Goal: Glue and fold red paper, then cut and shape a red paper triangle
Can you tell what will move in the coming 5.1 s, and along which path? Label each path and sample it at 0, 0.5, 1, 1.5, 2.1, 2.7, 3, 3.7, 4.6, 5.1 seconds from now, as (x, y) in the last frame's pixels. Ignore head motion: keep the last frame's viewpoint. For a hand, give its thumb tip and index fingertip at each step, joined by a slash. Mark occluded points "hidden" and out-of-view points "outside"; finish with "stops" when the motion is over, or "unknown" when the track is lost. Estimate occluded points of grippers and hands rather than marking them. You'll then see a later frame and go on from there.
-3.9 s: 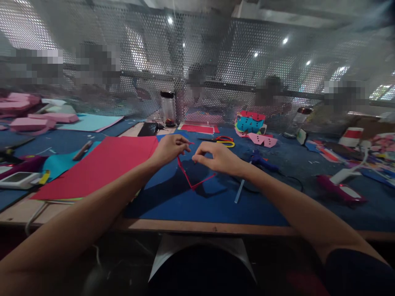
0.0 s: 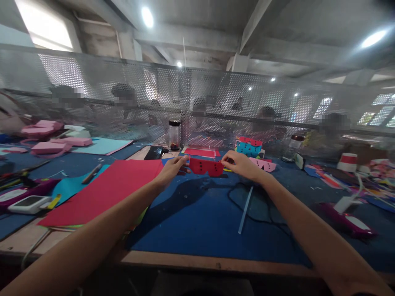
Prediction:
red paper glasses: (207, 167) (240, 133) (248, 136) (248, 143) stops
left hand: (189, 156)/(191, 161) (188, 156)/(189, 158) (189, 158)/(189, 160) (190, 160)/(190, 162) (192, 161)/(191, 164) (192, 162)/(192, 165) (192, 162)/(191, 164) (191, 162)/(191, 163) (192, 173)/(194, 170) (188, 172)/(190, 170)
right hand: (223, 163)/(222, 164) (257, 132)/(255, 133) (261, 135)/(260, 136) (257, 141)/(258, 139) unknown

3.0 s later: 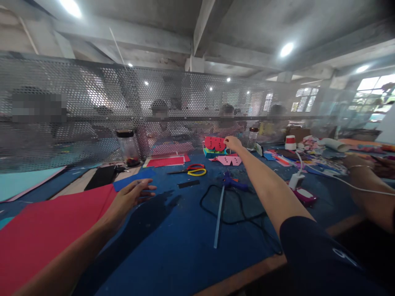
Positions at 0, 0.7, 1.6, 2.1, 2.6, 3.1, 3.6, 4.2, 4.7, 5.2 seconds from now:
small blue paper piece: (133, 178) (133, 178) (133, 178) (133, 178) (133, 178) (133, 178) (133, 178) (133, 178) (133, 178) (139, 173)
left hand: (150, 180)/(153, 181) (149, 179)/(152, 180) (155, 192)/(158, 187) (150, 191)/(153, 187) (149, 189)/(153, 185) (151, 191)/(155, 187) (151, 191)/(155, 187) (151, 191)/(156, 187) (150, 192)/(154, 189) (137, 181)/(139, 175)
right hand: (223, 143)/(224, 140) (217, 128)/(215, 127) (197, 214)/(187, 216) (201, 221)/(191, 221) (199, 216)/(189, 216) (198, 213)/(189, 214) (199, 211)/(190, 211) (199, 208)/(191, 210) (202, 213)/(191, 212) (206, 194)/(199, 193)

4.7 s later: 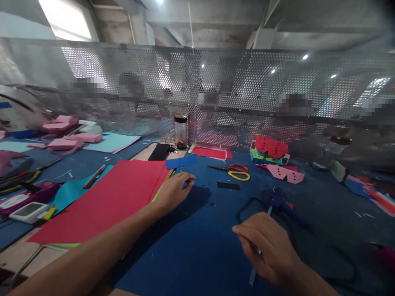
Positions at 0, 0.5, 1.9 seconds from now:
small blue paper piece: (181, 163) (186, 161) (197, 148)
left hand: (192, 182)/(196, 180) (182, 166)/(184, 160) (186, 149)/(187, 148)
right hand: (245, 238)/(234, 234) (251, 214)/(244, 210) (248, 224)/(240, 220)

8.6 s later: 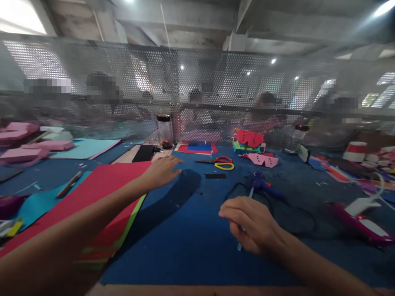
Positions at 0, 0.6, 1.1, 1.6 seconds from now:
large red paper sheet: (90, 201) (90, 201) (84, 208) (90, 209)
left hand: (180, 169)/(182, 162) (138, 199)/(132, 184) (134, 198)/(129, 187) (119, 182)/(113, 178)
right hand: (234, 220)/(221, 217) (231, 224)/(218, 222) stops

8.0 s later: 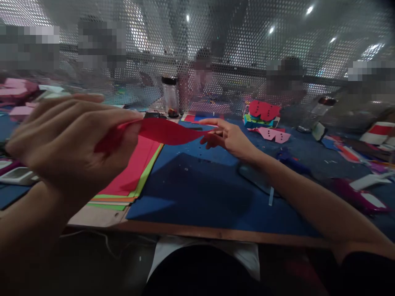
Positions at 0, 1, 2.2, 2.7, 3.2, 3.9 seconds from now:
large red paper sheet: (157, 131) (192, 150) (176, 173) (181, 170) stops
left hand: (136, 136)/(132, 118) (159, 161)/(178, 151) (188, 192)/(187, 174) (190, 190)/(192, 189) (192, 196)/(196, 180) (209, 216)/(214, 189)
right hand: (204, 135)/(200, 124) (249, 173)/(237, 168) (225, 195)/(224, 181) (227, 188)/(231, 185) (226, 187)/(231, 189) (224, 187)/(230, 191)

